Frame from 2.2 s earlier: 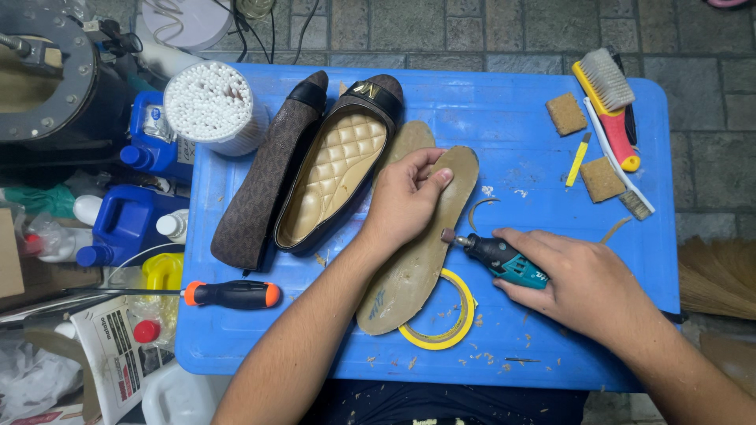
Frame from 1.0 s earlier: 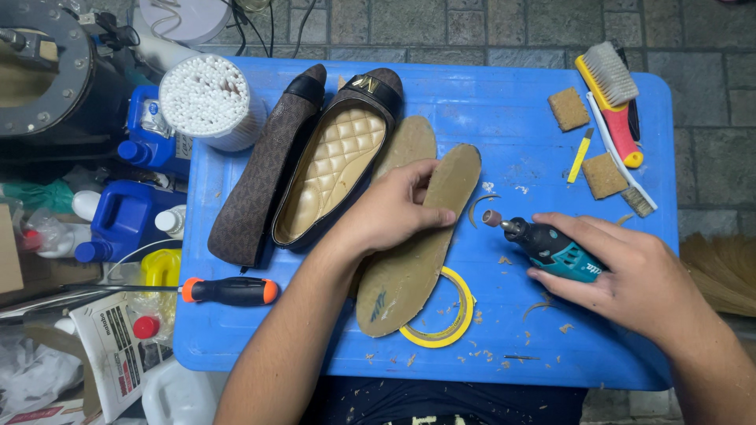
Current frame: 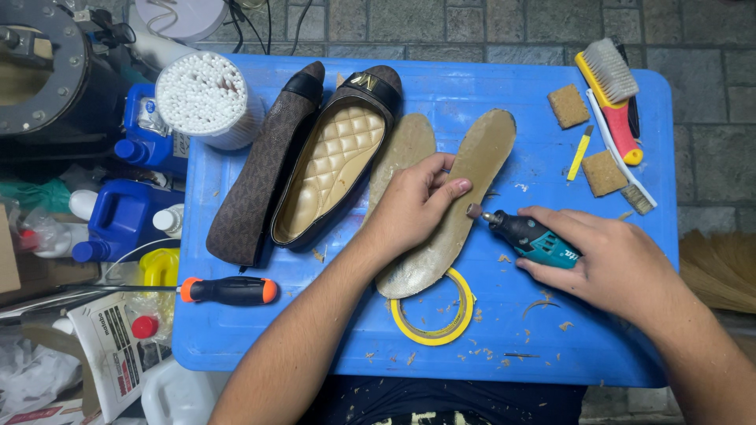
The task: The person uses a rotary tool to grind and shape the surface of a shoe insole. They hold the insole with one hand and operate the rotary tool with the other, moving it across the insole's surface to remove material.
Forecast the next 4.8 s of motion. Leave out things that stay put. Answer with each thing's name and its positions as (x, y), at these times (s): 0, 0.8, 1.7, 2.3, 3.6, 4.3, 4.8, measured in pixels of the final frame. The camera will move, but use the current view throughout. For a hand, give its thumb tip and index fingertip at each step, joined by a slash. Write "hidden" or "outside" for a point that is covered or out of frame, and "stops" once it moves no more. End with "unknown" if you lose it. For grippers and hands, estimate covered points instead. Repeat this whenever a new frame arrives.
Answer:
tan shoe insole: (452, 207) (453, 207) (454, 204) (453, 205) (455, 185) (469, 183) (465, 181)
teal and black rotary tool: (536, 241) (530, 251) (533, 244) (529, 252) (568, 243) (562, 236) (554, 236)
left hand: (466, 184)/(466, 169) (465, 182)/(466, 167) (464, 179)/(466, 166) (465, 177)/(466, 164) (458, 201)/(456, 141) (463, 188)/(460, 138) (468, 194)/(466, 154)
right hand: (519, 267)/(525, 214) (515, 277)/(515, 222) (518, 272)/(522, 214) (514, 276)/(518, 225) (547, 275)/(552, 213) (543, 264)/(548, 206) (536, 266)/(540, 208)

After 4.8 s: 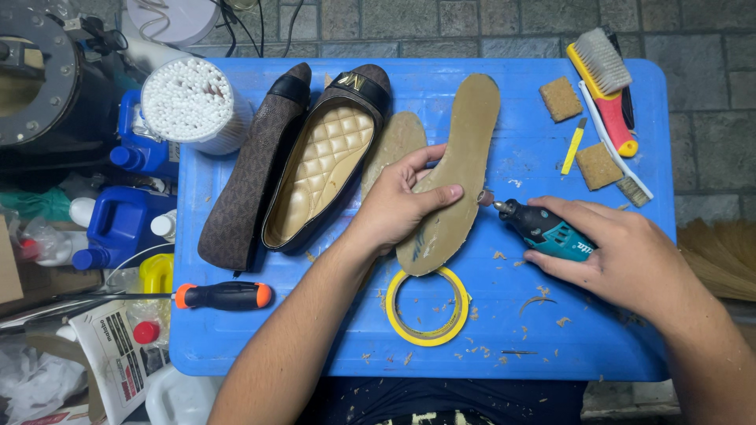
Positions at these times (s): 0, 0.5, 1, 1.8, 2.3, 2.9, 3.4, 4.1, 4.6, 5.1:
tan shoe insole: (457, 178) (454, 185) (455, 181) (459, 173) (456, 171) (457, 170) (455, 168) (451, 157) stops
teal and black rotary tool: (548, 231) (539, 240) (539, 239) (536, 246) (526, 265) (530, 257) (523, 272) (554, 237) (544, 232) (533, 251)
left hand: (460, 191)/(458, 150) (461, 189)/(460, 157) (459, 186)/(457, 160) (460, 187)/(456, 155) (457, 182)/(454, 152) (457, 180)/(454, 150) (455, 178)/(450, 149) (446, 165)/(446, 145) (460, 184)/(447, 158) (455, 181)/(440, 155)
right hand: (530, 262)/(533, 204) (517, 268)/(524, 214) (519, 269)/(523, 213) (519, 273)/(522, 216) (509, 291)/(507, 234) (513, 285)/(515, 225) (508, 299)/(505, 242) (534, 268)/(540, 208) (521, 261)/(529, 206) (516, 280)/(519, 223)

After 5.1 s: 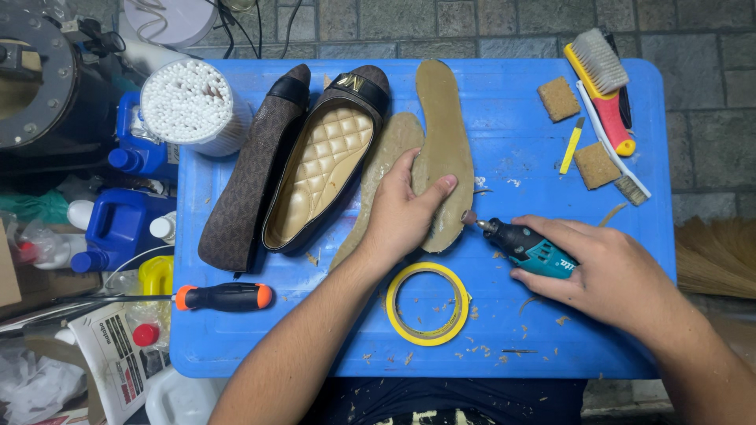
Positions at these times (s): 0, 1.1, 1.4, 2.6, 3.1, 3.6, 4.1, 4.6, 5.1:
tan shoe insole: (449, 157) (447, 157) (448, 158) (450, 159) (451, 159) (448, 159) (445, 161) (439, 223) (418, 208)
teal and black rotary tool: (530, 249) (519, 261) (521, 258) (529, 245) (527, 242) (512, 270) (514, 284) (596, 222) (573, 192)
left hand: (452, 180)/(437, 153) (452, 182)/(437, 153) (453, 180)/(437, 149) (452, 180)/(440, 152) (453, 181)/(439, 152) (454, 178)/(440, 150) (450, 177)/(436, 151) (434, 229)/(452, 173) (428, 181)/(436, 148)
right hand: (513, 278)/(516, 221) (508, 289)/(504, 232) (504, 284)/(503, 228) (512, 274)/(516, 218) (515, 269)/(521, 216) (498, 296)/(494, 239) (506, 312)/(494, 256) (568, 254)/(586, 192) (550, 225)/(563, 157)

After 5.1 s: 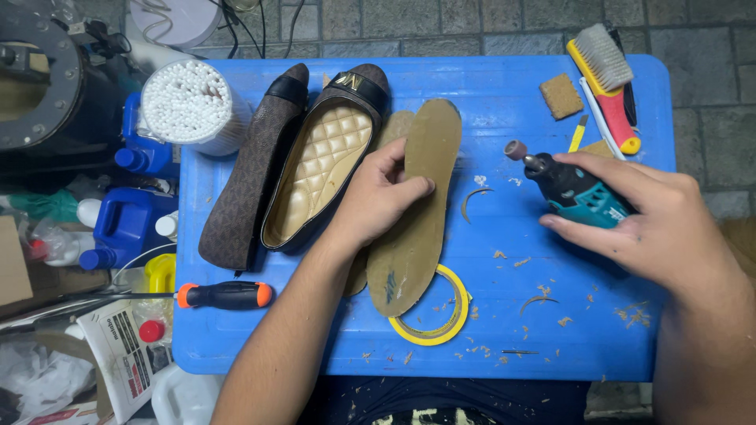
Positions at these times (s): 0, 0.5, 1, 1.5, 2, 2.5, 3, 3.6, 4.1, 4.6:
tan shoe insole: (421, 209) (410, 223) (410, 223) (411, 224) (414, 227) (411, 232) (411, 226) stops
teal and black rotary tool: (575, 192) (528, 175) (527, 177) (525, 182) (533, 177) (542, 171) (537, 172) (526, 178) (517, 187) (519, 180)
left hand: (430, 182)/(439, 149) (429, 165)/(440, 164) (427, 161)/(442, 165) (428, 162)/(439, 172) (435, 164)/(447, 166) (436, 166)/(448, 168) (429, 161)/(444, 162) (430, 159)/(441, 164) (427, 156)/(438, 163) (424, 156)/(438, 159)
right hand: (552, 226)/(565, 157) (513, 202)/(516, 142) (512, 203)/(514, 145) (512, 209)/(511, 151) (516, 205)/(526, 146) (522, 197)/(537, 135) (518, 198)/(530, 136) (510, 204)/(518, 145) (504, 213)/(506, 154) (506, 208)/(510, 148)

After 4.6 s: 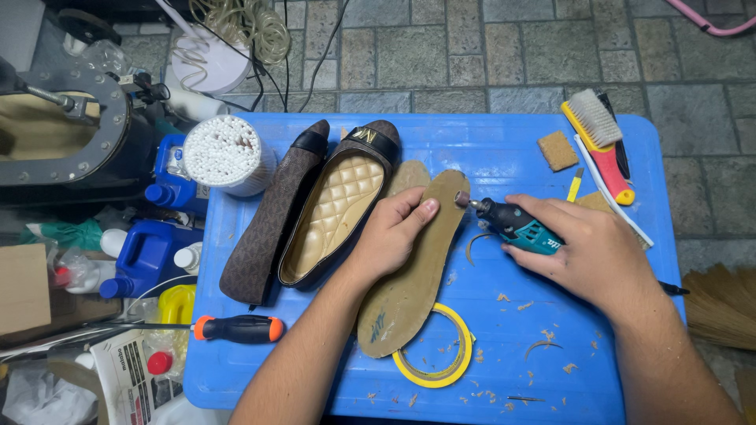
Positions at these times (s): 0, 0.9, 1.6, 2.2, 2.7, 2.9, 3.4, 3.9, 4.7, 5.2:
tan shoe insole: (421, 263) (419, 263) (420, 263) (423, 258) (423, 259) (422, 258) (421, 258) (421, 257) (423, 256) (441, 248)
teal and black rotary tool: (521, 228) (506, 245) (507, 243) (508, 243) (505, 245) (507, 241) (502, 254) (505, 248) (502, 262) (525, 246)
left hand: (434, 204)/(446, 207) (433, 200)/(442, 208) (434, 202)/(442, 208) (435, 195)/(439, 207) (433, 197)/(443, 200) (432, 195)/(441, 204) (430, 196)/(439, 202) (431, 195)/(440, 201) (431, 196)/(438, 200) (442, 222)/(450, 198)
right hand: (510, 253)/(511, 199) (499, 268)/(493, 219) (499, 267)/(496, 217) (500, 266)/(496, 215) (497, 268)/(493, 216) (500, 265)/(496, 215) (496, 280)/(486, 228) (500, 274)/(492, 225) (497, 288)/(485, 238) (516, 271)/(509, 217)

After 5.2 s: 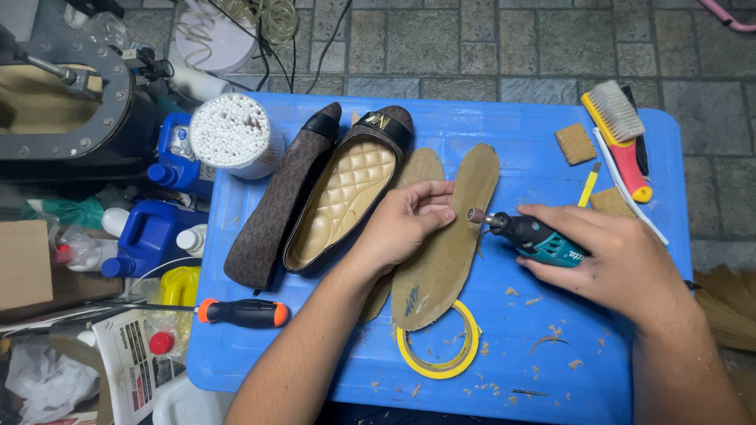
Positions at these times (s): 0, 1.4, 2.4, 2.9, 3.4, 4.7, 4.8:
tan shoe insole: (451, 238) (452, 221) (451, 219) (453, 224) (459, 194) stops
teal and black rotary tool: (540, 241) (530, 244) (525, 248) (543, 238) (541, 236) (527, 249) (527, 257)
left hand: (454, 212)/(463, 188) (450, 200)/(449, 187) (449, 196)/(447, 183) (456, 214)/(445, 165) (454, 205)/(447, 156) (448, 199)/(444, 165) (447, 199)/(444, 167)
right hand: (529, 266)/(525, 209) (520, 271)/(515, 218) (516, 273)/(509, 221) (530, 262)/(526, 208) (529, 260)/(528, 207) (520, 274)/(512, 222) (517, 282)/(508, 227)

